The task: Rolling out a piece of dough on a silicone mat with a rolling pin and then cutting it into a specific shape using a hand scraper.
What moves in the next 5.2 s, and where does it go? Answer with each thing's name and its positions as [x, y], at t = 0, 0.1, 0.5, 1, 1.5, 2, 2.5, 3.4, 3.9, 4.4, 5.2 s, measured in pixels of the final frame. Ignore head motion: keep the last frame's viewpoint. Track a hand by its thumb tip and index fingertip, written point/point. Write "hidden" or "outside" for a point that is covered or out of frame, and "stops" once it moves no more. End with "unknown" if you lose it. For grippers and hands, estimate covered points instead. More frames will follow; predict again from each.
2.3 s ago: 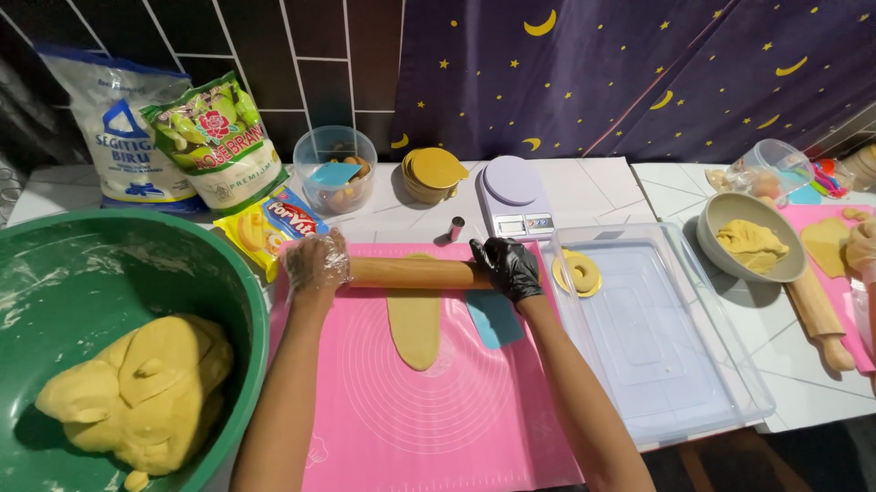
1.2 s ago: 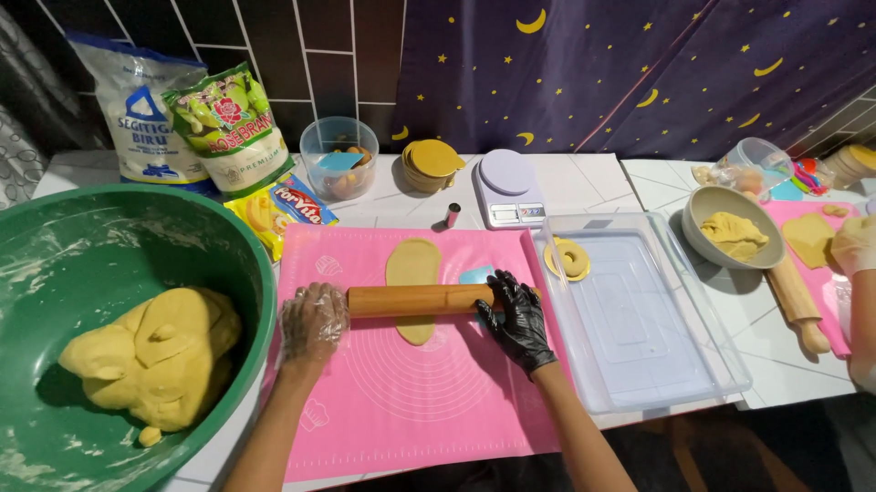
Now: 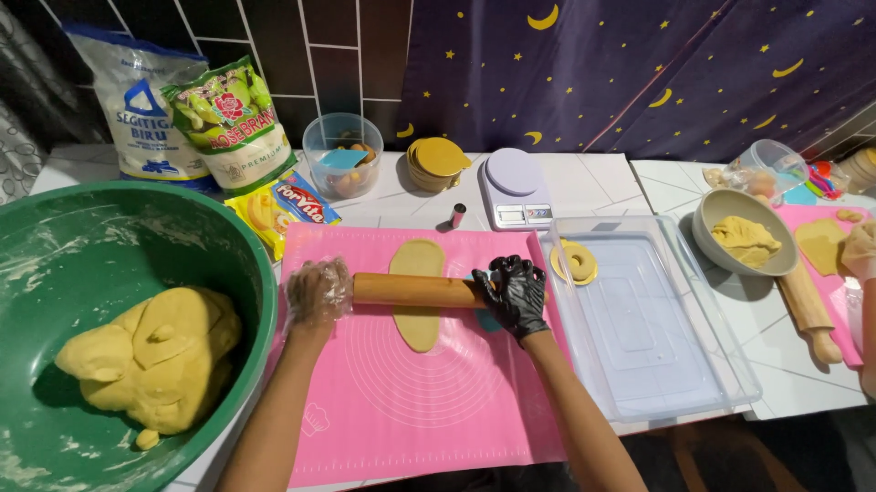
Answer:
wooden rolling pin: [420, 291] [423, 281] [423, 259] [421, 274] [420, 311] [422, 341] [420, 313] [423, 252] [424, 256] [420, 301] [423, 328]
left hand: [343, 268]/[336, 283] [344, 248]/[340, 273] [346, 221]/[343, 242] [348, 256]/[337, 254] [338, 300]/[330, 318] [330, 347]/[329, 344] [335, 292]/[332, 313] [348, 205]/[346, 226] [347, 234]/[345, 238] [346, 295]/[334, 306] [335, 320]/[332, 340]
right hand: [478, 277]/[492, 270] [477, 257]/[495, 263] [490, 206]/[495, 229] [476, 235]/[488, 258] [482, 308]/[486, 292] [488, 336]/[493, 311] [482, 296]/[491, 287] [473, 211]/[492, 222] [478, 220]/[493, 236] [475, 298]/[488, 285] [474, 350]/[490, 301]

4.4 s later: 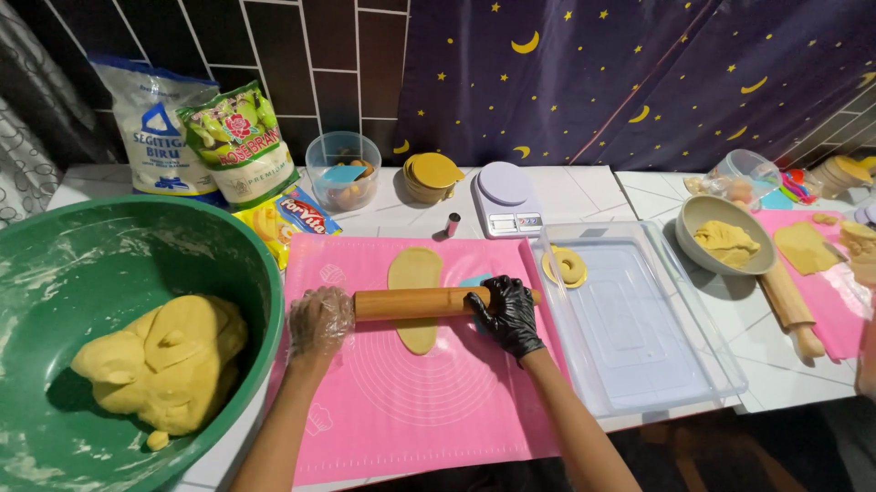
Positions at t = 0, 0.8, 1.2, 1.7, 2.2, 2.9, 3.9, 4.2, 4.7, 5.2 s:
wooden rolling pin: [419, 303] [422, 329] [419, 294] [419, 261] [419, 257] [417, 297] [417, 302] [417, 281] [417, 256] [429, 260]
left hand: [347, 299]/[336, 310] [338, 322]/[335, 341] [345, 273]/[340, 292] [345, 232]/[342, 233] [346, 221]/[348, 233] [343, 289]/[337, 304] [336, 279]/[337, 299] [346, 254]/[343, 271] [349, 217]/[340, 227] [348, 269]/[349, 253]
right hand: [471, 299]/[483, 287] [471, 349]/[486, 302] [469, 277]/[485, 280] [466, 214]/[483, 224] [462, 208]/[481, 219] [468, 285]/[481, 285] [460, 313]/[479, 287] [463, 298]/[476, 269] [463, 262]/[474, 237] [504, 276]/[506, 256]

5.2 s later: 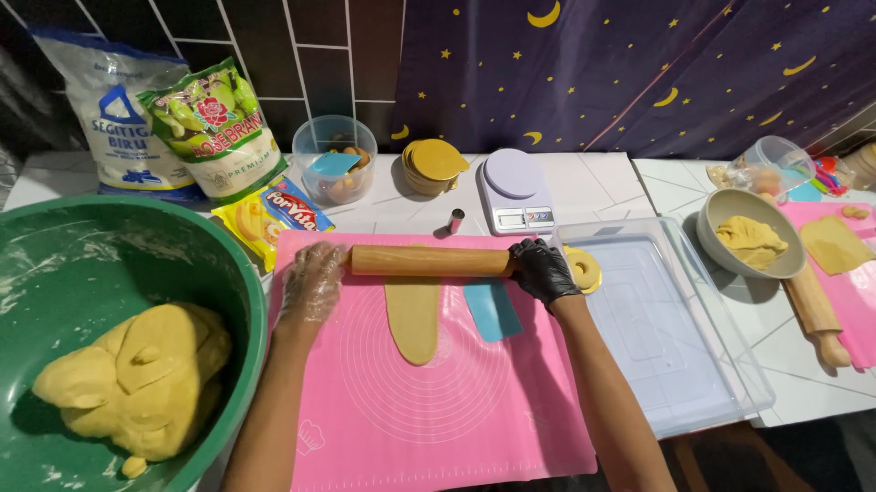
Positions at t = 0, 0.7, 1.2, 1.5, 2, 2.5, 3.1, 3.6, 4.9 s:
wooden rolling pin: [430, 261] [397, 194] [390, 205] [386, 208] stops
blue plastic dough scraper: [493, 310] [493, 310] [493, 310] [493, 310] [493, 310] [488, 320] [463, 319] [459, 309] [422, 299]
left hand: [341, 275]/[342, 257] [306, 216]/[301, 190] [301, 227]/[292, 209] [296, 213]/[287, 205] [306, 230]/[303, 208] [328, 305]/[324, 287] [327, 316]/[322, 293] stops
right hand: [511, 278]/[513, 257] [486, 194]/[484, 179] [468, 209]/[468, 195] [463, 212]/[463, 198] [483, 234]/[496, 215] [471, 329]/[503, 284] [468, 326]/[475, 299] [466, 324]/[471, 298] [430, 306]/[429, 296]

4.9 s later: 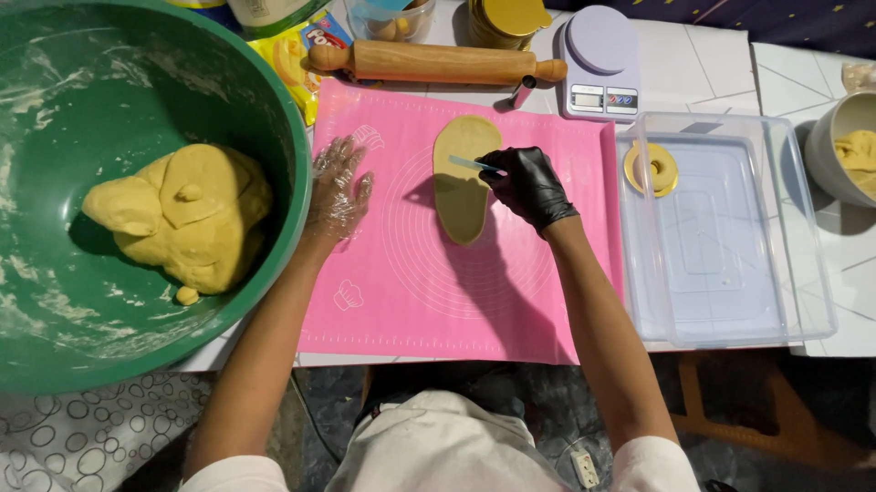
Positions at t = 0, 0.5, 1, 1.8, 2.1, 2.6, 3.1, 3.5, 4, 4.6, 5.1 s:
blue plastic dough scraper: [476, 165] [398, 165] [455, 165] [547, 165] [551, 171] [560, 169] stops
right hand: [483, 175]/[482, 165] [412, 173]/[411, 166] [470, 159]/[466, 160] [546, 179]/[557, 142] [542, 170]/[558, 137] [575, 130]/[580, 121] [582, 126]/[600, 116] [497, 135]/[493, 115] [479, 125]/[480, 115] [478, 149]/[481, 135] [473, 160]/[475, 151]

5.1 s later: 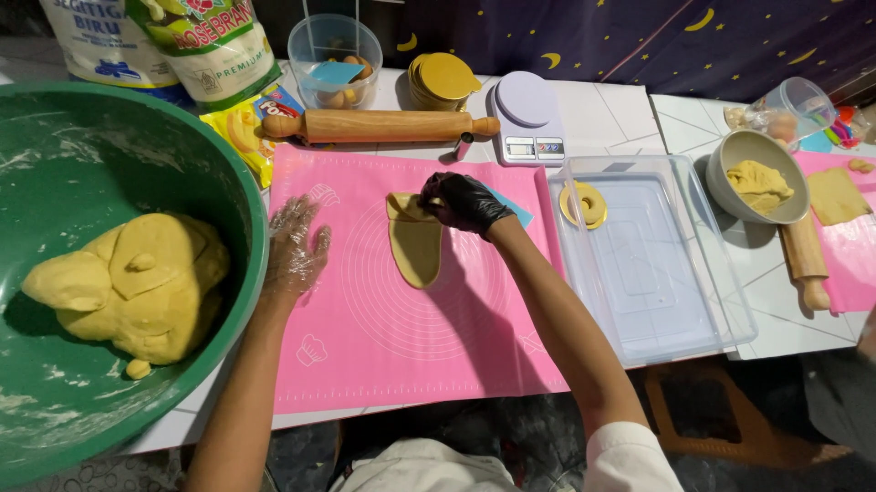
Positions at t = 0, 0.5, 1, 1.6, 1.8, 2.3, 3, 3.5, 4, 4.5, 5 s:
blue plastic dough scraper: [508, 212] [508, 212] [508, 212] [508, 212] [508, 212] [508, 212] [508, 212] [489, 209] [485, 210] [396, 224] [402, 226]
wide piece of flattened yellow dough: [412, 208] [410, 209] [447, 170] [546, 101] [552, 89] [527, 76] [533, 96] stops
right hand: [422, 210]/[423, 201] [389, 178]/[402, 201] [458, 165]/[456, 143] [556, 93]/[561, 91] [563, 81]/[567, 80] [540, 69]/[546, 64] [582, 84]/[581, 91] [470, 197]/[473, 182] [475, 220]/[483, 196] [394, 237]/[409, 232] [405, 236]/[411, 229]

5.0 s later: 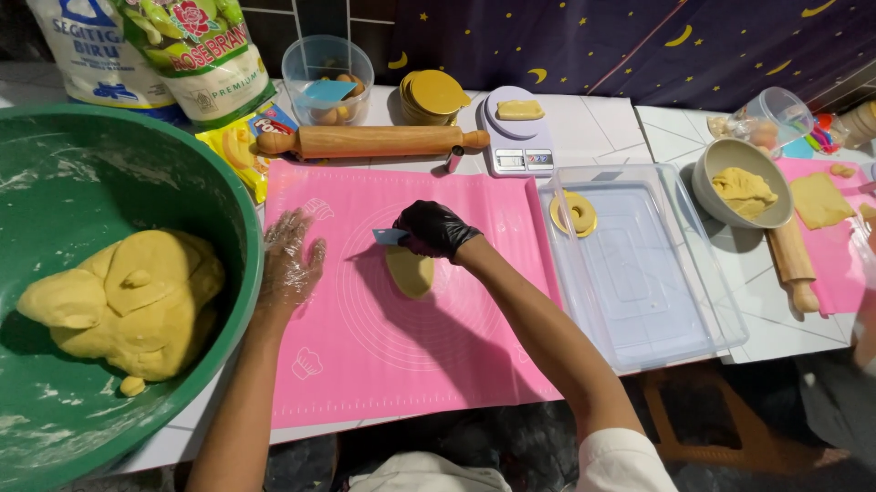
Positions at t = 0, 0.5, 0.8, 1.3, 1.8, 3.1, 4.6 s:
blue plastic dough scraper: [394, 236] [417, 238] [444, 240] [484, 237] stops
thin strip of yellow dough: hidden [407, 240] [407, 240] [407, 240] hidden [429, 234] [524, 107]
right hand: [398, 247]/[404, 240] [420, 244]/[429, 241] [448, 248]/[456, 248] [480, 237]/[480, 198] [395, 238]/[383, 238] [438, 213]/[437, 210] [533, 84]/[534, 83]

